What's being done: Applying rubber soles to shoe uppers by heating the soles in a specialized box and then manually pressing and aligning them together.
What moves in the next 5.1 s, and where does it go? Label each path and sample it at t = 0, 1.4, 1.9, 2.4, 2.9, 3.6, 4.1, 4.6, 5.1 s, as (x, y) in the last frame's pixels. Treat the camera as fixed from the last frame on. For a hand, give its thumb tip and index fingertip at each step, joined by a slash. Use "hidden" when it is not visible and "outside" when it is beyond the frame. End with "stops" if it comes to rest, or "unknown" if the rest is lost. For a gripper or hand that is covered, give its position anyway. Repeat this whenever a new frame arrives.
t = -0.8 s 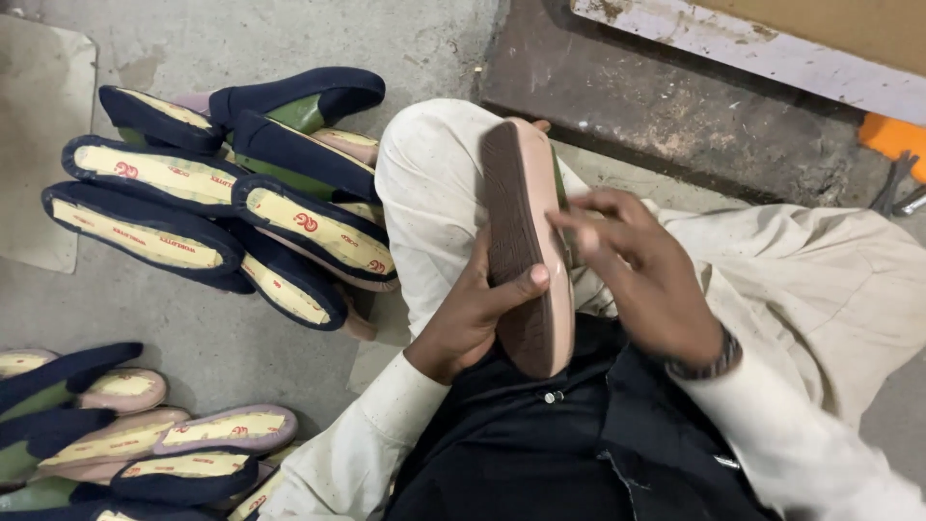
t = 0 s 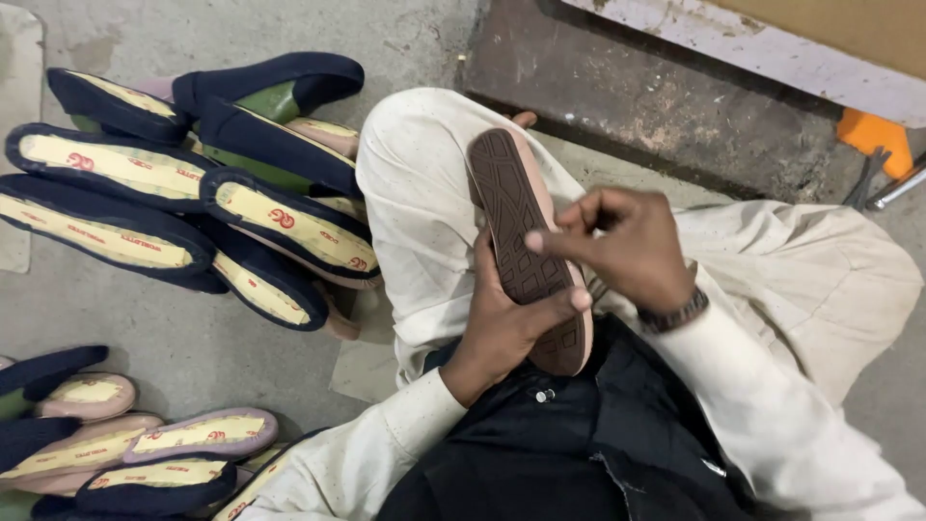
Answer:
shoe with pink-edged brown rubber sole: (530, 252) (539, 250) (539, 245) (551, 251) (585, 243) (645, 204) (620, 214) (637, 244) (647, 249)
left hand: (588, 293)/(503, 213) (546, 261)/(497, 149) (545, 244)/(508, 156) (544, 206)/(543, 172) (549, 151)/(554, 164) (642, 19)/(607, 128) (656, 195)/(645, 112) (654, 184)/(670, 132) (694, 177)/(681, 167)
right hand: (534, 243)/(561, 219) (588, 316)/(599, 268) (551, 259)/(570, 245) (552, 236)/(574, 222) (618, 167)/(594, 142) (656, 264)/(661, 158) (593, 321)/(630, 213) (635, 226)/(685, 129) (709, 165)/(679, 164)

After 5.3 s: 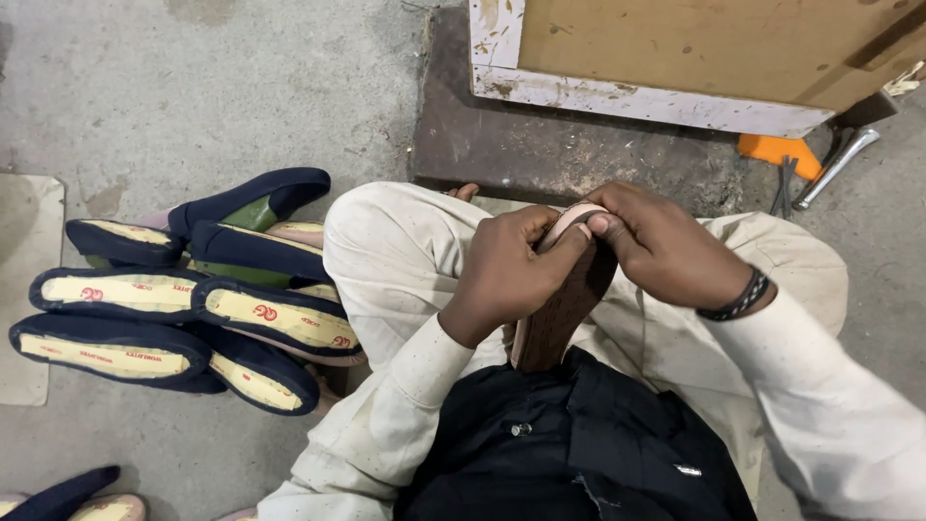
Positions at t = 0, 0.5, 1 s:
shoe with pink-edged brown rubber sole: (561, 289) (543, 283) (244, 130)
left hand: (570, 231)/(571, 227) (580, 236)/(554, 225) (178, 157)/(186, 165)
right hand: (592, 213)/(585, 218) (608, 200)/(570, 214) (584, 246)/(573, 231)

